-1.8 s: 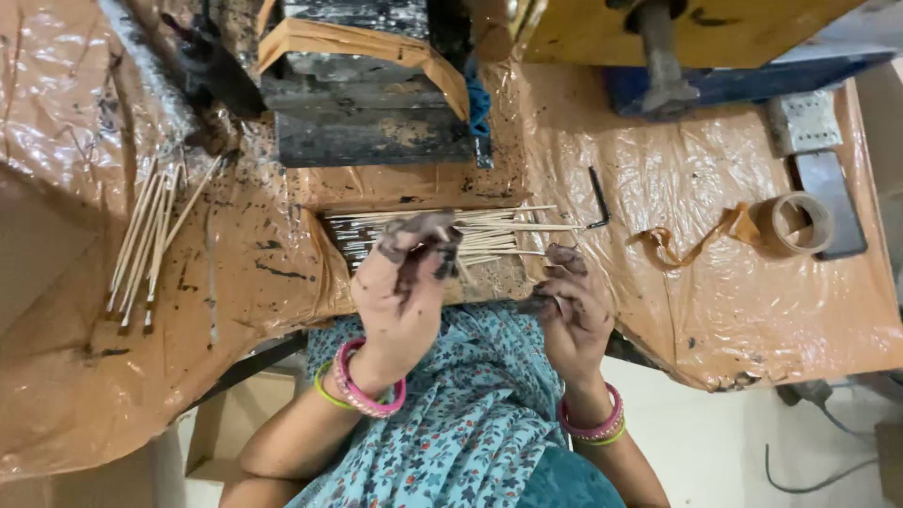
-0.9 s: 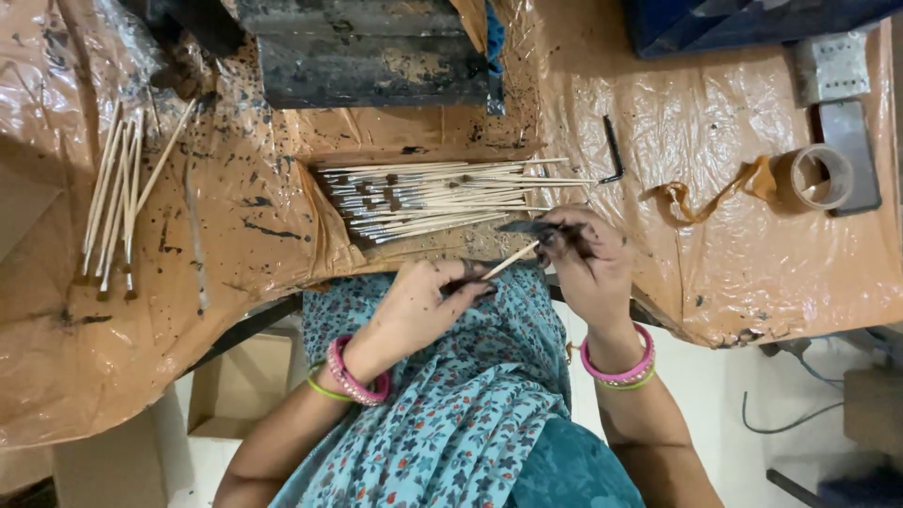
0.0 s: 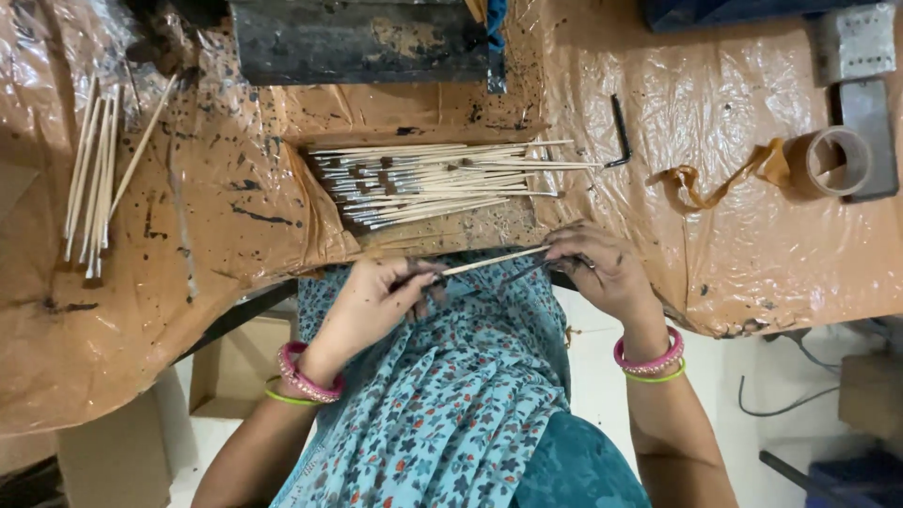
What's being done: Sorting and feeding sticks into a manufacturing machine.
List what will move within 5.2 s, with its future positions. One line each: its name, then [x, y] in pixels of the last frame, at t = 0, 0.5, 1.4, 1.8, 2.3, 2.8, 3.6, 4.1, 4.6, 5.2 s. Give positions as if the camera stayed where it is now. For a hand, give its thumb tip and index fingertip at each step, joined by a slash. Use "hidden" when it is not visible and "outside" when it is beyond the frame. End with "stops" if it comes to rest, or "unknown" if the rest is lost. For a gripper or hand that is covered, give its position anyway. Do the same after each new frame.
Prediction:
thin wooden paintbrush: [483, 264] [486, 242] [490, 244] [492, 242] [500, 245] [499, 242] [544, 214] [498, 260] [516, 255] [514, 250]
flat metal scraping blade: [525, 272] [515, 256] [499, 228] [502, 230] [465, 271] [513, 221] [518, 232] [521, 238] [490, 279] [483, 274]
left hand: [428, 281]/[442, 274] [443, 272]/[449, 266] [452, 281]/[457, 279] [453, 277]/[461, 277] [454, 277]/[459, 278] [451, 289]/[453, 282] [480, 272]/[483, 263] [467, 296]/[462, 301] [475, 292]/[472, 294] [468, 286]/[473, 285]
right hand: [561, 261]/[554, 253] [487, 277]/[480, 257] [518, 250]/[514, 230] [508, 258]/[504, 238] [494, 285]/[492, 263] [514, 249]/[516, 229] [540, 217]/[544, 204] [523, 264]/[528, 250] [507, 298]/[505, 282] [500, 297]/[497, 280]

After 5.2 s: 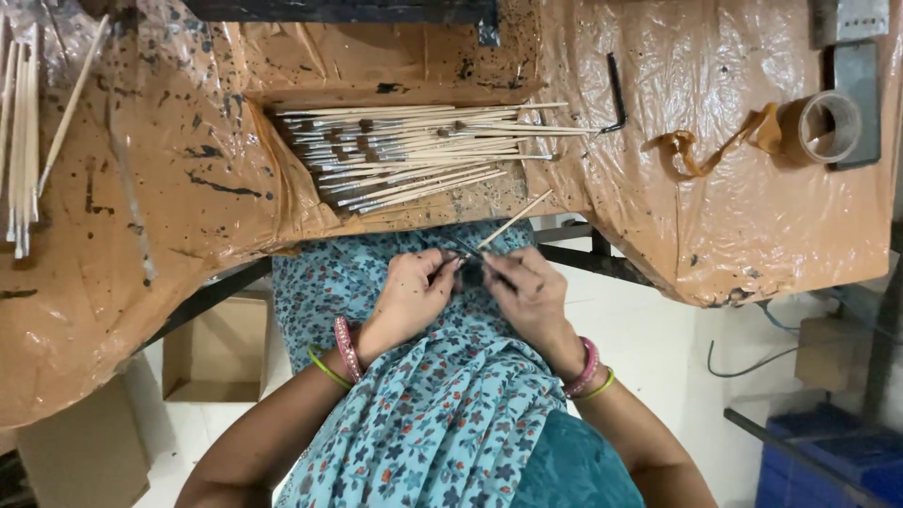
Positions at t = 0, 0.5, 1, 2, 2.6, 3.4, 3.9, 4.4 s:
thin wooden paintbrush: [502, 229] [501, 229] [499, 234] [501, 218] [184, 175] stops
flat metal scraping blade: [470, 253] [475, 266] [539, 202] [609, 165] hidden hidden hidden hidden
left hand: [454, 265]/[459, 264] [456, 266]/[461, 268] [459, 272]/[455, 274] [437, 274]/[431, 276] [268, 223]/[263, 210] [388, 224]/[387, 211] [441, 180]/[436, 162] [480, 225]/[472, 195]
right hand: [487, 278]/[486, 260] [498, 272]/[496, 249] [528, 246]/[525, 229] [603, 202]/[607, 189] [575, 123]/[579, 114] [525, 210]/[528, 194] unknown

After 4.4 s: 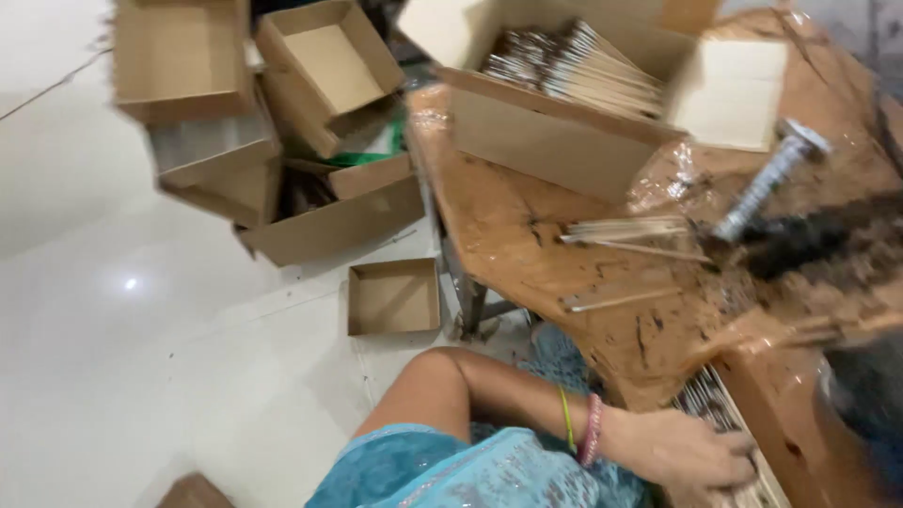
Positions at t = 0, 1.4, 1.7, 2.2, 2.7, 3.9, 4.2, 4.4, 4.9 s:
left hand: [710, 488]/[732, 472] outside outside/[657, 507] outside [650, 505]/[651, 505] [660, 504]/[653, 503] [659, 506]/[650, 500] [655, 504]/[642, 496] [646, 458]/[640, 456]
right hand: outside/[774, 505] outside outside outside outside outside outside outside outside

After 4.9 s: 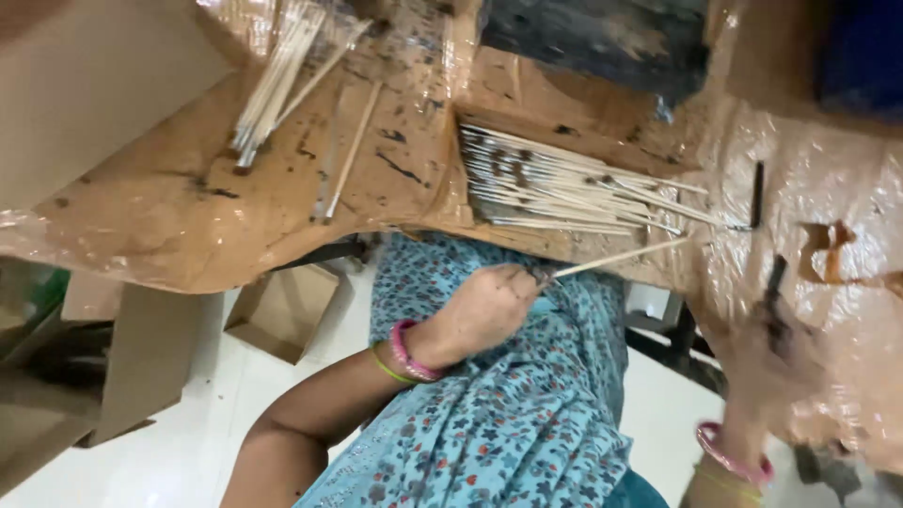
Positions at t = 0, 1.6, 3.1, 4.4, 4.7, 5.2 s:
flat metal scraping blade: [773, 289] [788, 334] stops
roll of brown tape: hidden outside outside [754, 167] [761, 169] [768, 171]
left hand: [524, 285]/[520, 287] [410, 156]/[421, 131] [835, 188]/outside outside outside [663, 198]/[679, 184]
right hand: [756, 316]/[767, 310] outside outside [858, 164]/[859, 137] [886, 62]/[891, 37] [785, 130]/[798, 104]

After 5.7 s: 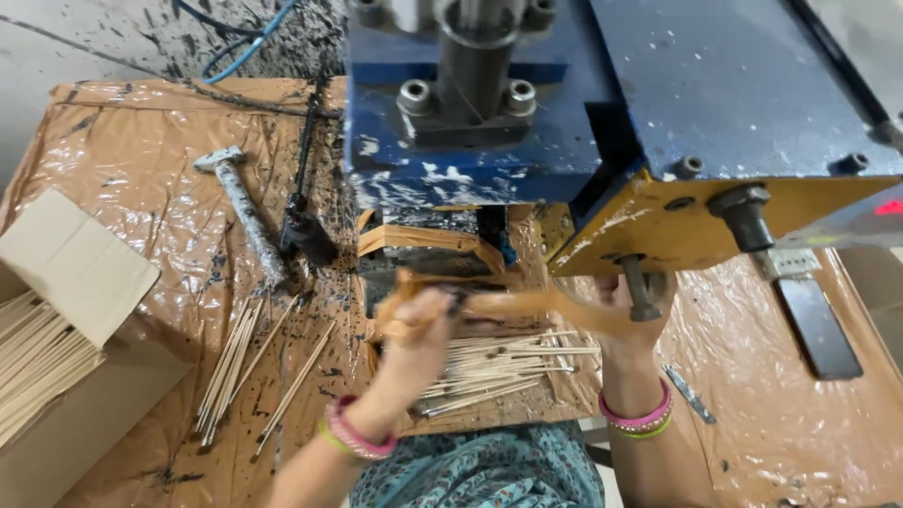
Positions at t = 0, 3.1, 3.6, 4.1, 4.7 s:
large bundle of wooden paintbrushes: hidden hidden [26, 361] [159, 368] [322, 376]
left hand: [454, 304]/[470, 307] [12, 394]/outside [24, 380]/[7, 377] unknown

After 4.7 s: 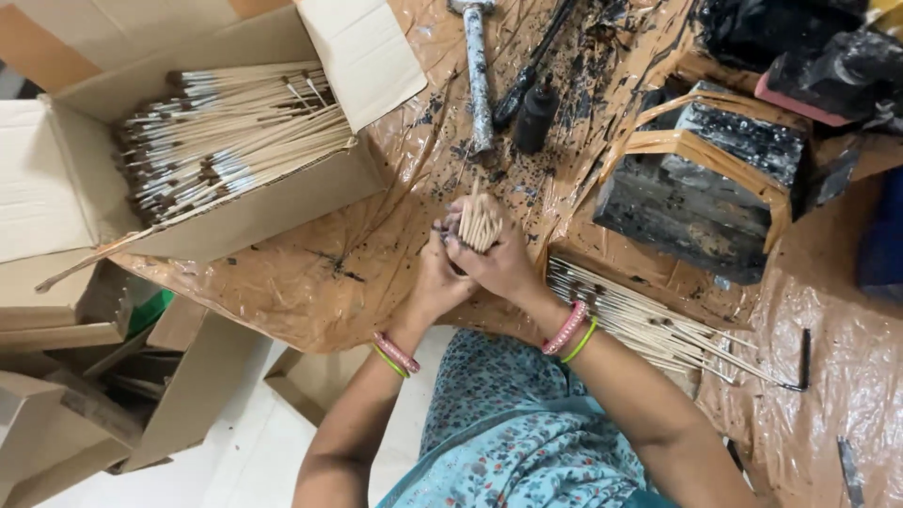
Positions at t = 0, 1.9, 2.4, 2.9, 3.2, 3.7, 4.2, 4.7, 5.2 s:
large bundle of wooden paintbrushes: [478, 226] hidden hidden hidden [510, 261] [587, 33] outside [459, 125] [587, 85]
thin wooden paintbrush: hidden hidden hidden hidden [628, 261] [717, 158] [679, 120] hidden hidden
right hand: [452, 240]/[457, 208] outside outside outside outside [818, 219]/[812, 185] [786, 241]/[787, 222] [865, 340]/[878, 332] [851, 242]/[884, 203]

